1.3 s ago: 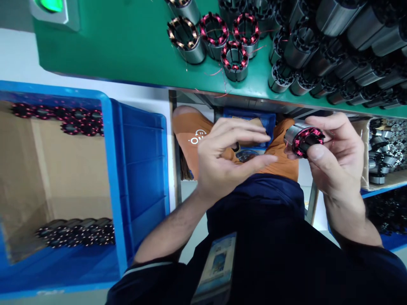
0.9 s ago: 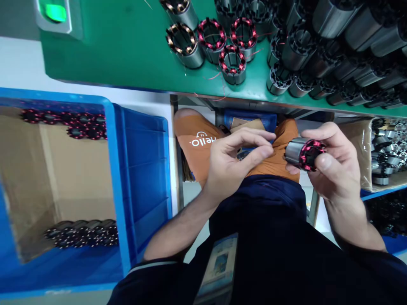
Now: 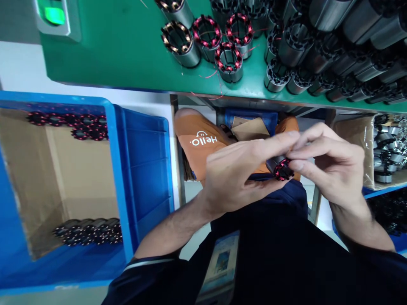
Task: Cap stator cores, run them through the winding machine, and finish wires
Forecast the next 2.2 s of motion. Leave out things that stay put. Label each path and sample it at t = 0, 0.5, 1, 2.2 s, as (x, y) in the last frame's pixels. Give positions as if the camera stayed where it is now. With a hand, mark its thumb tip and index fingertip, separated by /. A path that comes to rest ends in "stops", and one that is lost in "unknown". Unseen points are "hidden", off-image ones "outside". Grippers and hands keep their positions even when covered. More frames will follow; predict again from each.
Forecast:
red-wound stator core: (280, 166) (277, 155) (280, 154) (284, 164)
left hand: (296, 179)/(303, 150) (307, 176)/(286, 143) (310, 171)/(280, 148) (293, 176)/(298, 165)
right hand: (282, 169)/(288, 149) (290, 168)/(293, 161) (282, 155)/(281, 144) (326, 173)/(319, 165)

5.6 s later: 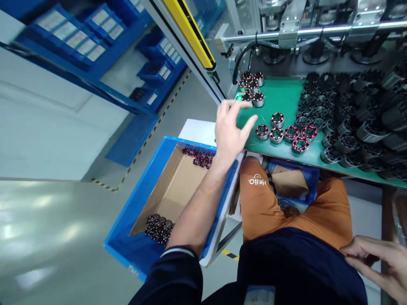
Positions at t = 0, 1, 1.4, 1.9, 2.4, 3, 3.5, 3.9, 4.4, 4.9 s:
copper-wound stator core: (247, 99) (361, 210) (379, 197) (352, 203) (343, 210) (332, 218) (327, 205) (325, 205) (327, 210) (332, 209)
left hand: (258, 117)/(253, 106) (360, 225)/(369, 213) (312, 201)/(313, 204) (331, 200)/(327, 201) (329, 203)/(321, 204) (343, 238)/(345, 206) (347, 212)/(339, 198) (350, 213)/(337, 200) (347, 220)/(339, 200) (328, 200)/(328, 216)
right hand: (344, 259)/(345, 263) (380, 212)/(347, 190) (391, 205)/(368, 180) (357, 206)/(344, 184) (350, 215)/(337, 193) (332, 222)/(335, 206) (341, 222)/(344, 212) (352, 209)/(351, 210) (332, 204)/(328, 204) (341, 223)/(345, 225)

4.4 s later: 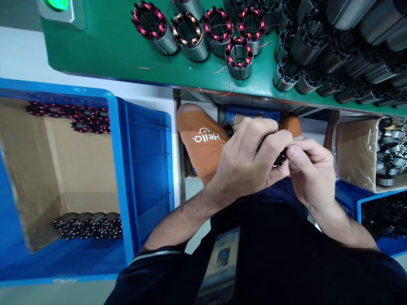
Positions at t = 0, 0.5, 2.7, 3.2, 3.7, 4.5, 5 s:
copper-wound stator core: (279, 156) (284, 153) (285, 162) (276, 160) (124, 18) (124, 14) (124, 14)
copper-wound stator core: outside outside outside outside outside (287, 133) (300, 146)
left hand: (299, 162)/(292, 141) (280, 143)/(282, 161) (288, 169)/(300, 161) (275, 165)/(283, 157) (114, 1)/outside unknown
right hand: (284, 148)/(280, 148) (293, 167)/(297, 167) (311, 175)/(338, 176) (305, 175)/(326, 178) unknown

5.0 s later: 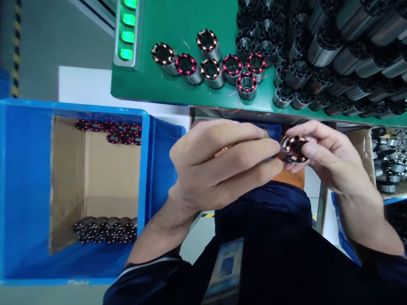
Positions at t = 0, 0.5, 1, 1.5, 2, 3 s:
copper-wound stator core: (294, 149) (303, 141) (291, 157) (289, 159) (278, 156) (278, 161)
left hand: (271, 158)/(279, 166) (293, 142)/(288, 141) (293, 156)/(285, 154) (299, 189)/(287, 145) (294, 157)/(288, 151) (291, 161)/(284, 149)
right hand: (299, 142)/(291, 133) (303, 141)/(303, 124) (289, 159)/(292, 135) (284, 165)/(289, 138) (316, 136)/(315, 141) (282, 158)/(279, 153)

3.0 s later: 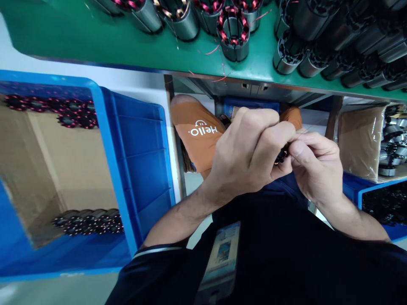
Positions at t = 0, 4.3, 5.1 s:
copper-wound stator core: (282, 152) (259, 150) (211, 141)
left hand: (297, 151)/(289, 135) (259, 150)/(265, 162) (234, 142)/(214, 149)

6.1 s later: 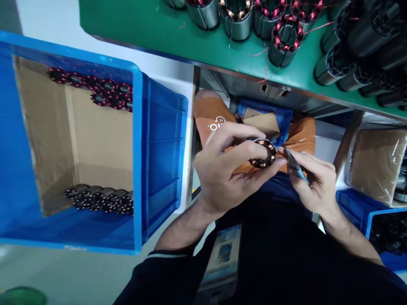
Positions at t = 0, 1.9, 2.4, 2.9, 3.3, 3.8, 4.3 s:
copper-wound stator core: (175, 3) (175, 3) (175, 3) outside (183, 32) (266, 141) (269, 145)
copper-wound stator core: (261, 152) (122, 190) (127, 203) hidden hidden hidden hidden
blue-handled wire cutters: (296, 167) hidden (272, 150) (274, 161) (293, 163) (302, 161) (302, 162)
left hand: (284, 156)/(268, 161) (131, 189)/(126, 191) (141, 200)/(132, 204) outside (210, 56)/(197, 61) (285, 146)/(274, 150) (289, 152)/(276, 153)

